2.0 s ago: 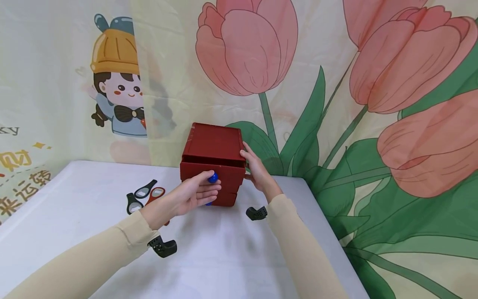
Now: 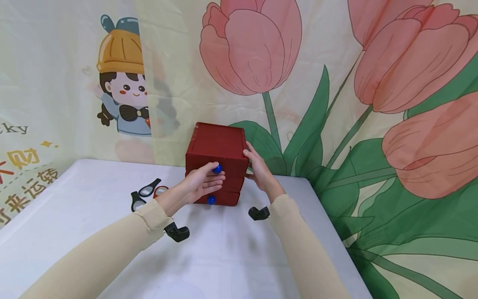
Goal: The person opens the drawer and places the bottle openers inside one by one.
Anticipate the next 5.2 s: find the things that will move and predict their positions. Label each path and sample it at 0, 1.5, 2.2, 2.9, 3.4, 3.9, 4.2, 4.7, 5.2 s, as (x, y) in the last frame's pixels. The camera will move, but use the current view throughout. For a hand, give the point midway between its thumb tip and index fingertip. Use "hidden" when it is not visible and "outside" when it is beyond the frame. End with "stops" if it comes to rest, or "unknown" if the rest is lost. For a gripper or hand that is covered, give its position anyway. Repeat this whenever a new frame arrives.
left hand: (217, 168) (214, 175) (211, 188) stops

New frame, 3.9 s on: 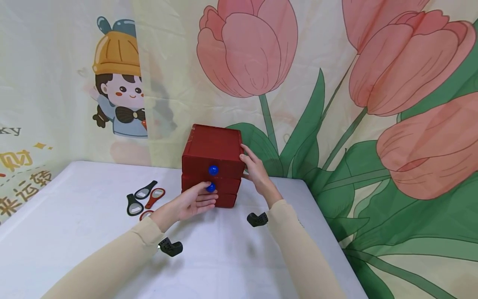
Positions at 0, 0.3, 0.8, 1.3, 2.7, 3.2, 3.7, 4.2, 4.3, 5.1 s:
red drawer with blue knob: (211, 185) (211, 185) (211, 185) (211, 187) (210, 195) (210, 198) (209, 201) (209, 204) (209, 204) (209, 208)
left hand: (210, 187) (209, 187) (209, 187) (209, 189) (210, 199) (210, 204) (209, 208) (209, 211) (209, 212) (209, 216)

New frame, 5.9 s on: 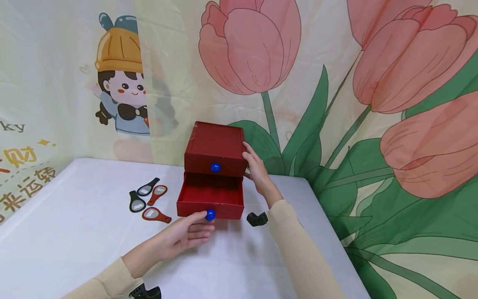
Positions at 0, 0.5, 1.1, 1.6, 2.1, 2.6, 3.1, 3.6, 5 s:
red bottle opener: (156, 215) (156, 215) (156, 215) (156, 215) (156, 215) (156, 217) (157, 219) (158, 215) (181, 183)
left hand: (206, 217) (187, 224) (164, 218) (158, 213) (157, 217) (158, 221) (156, 222) (155, 217) (179, 186)

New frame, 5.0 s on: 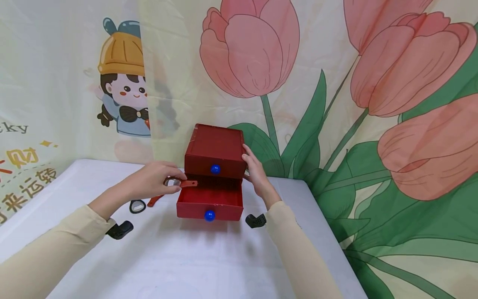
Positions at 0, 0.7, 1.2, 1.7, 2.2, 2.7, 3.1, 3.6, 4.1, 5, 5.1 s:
red bottle opener: (181, 183) (210, 191) (221, 197) (227, 200) (221, 204) stops
left hand: (180, 187) (207, 195) (218, 200) (224, 201) (225, 202) (211, 195) (180, 186) (150, 193) (140, 202) (133, 212) (132, 212)

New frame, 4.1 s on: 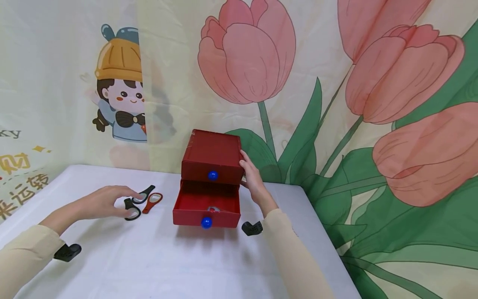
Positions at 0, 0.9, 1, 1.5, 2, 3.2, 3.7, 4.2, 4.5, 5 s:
black bottle opener: (131, 210) (129, 213) (127, 214) (124, 215) (123, 217) (136, 201) (158, 192) (179, 189) (189, 193) (200, 197)
left hand: (135, 208) (128, 218) (127, 219) (125, 220) (126, 221) (138, 205) (159, 195) (180, 192) (189, 196) (200, 201)

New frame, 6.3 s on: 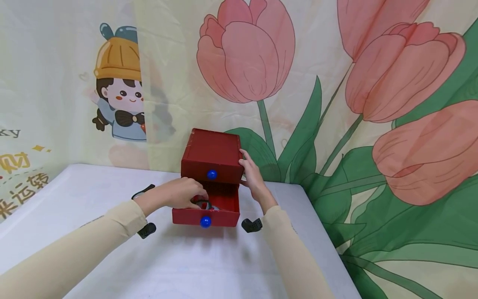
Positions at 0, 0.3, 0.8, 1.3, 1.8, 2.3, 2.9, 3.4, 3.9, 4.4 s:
left hand: (200, 207) (200, 207) (195, 200) (178, 194) (167, 204) (170, 219) (181, 230) (195, 227) (204, 224) (208, 220)

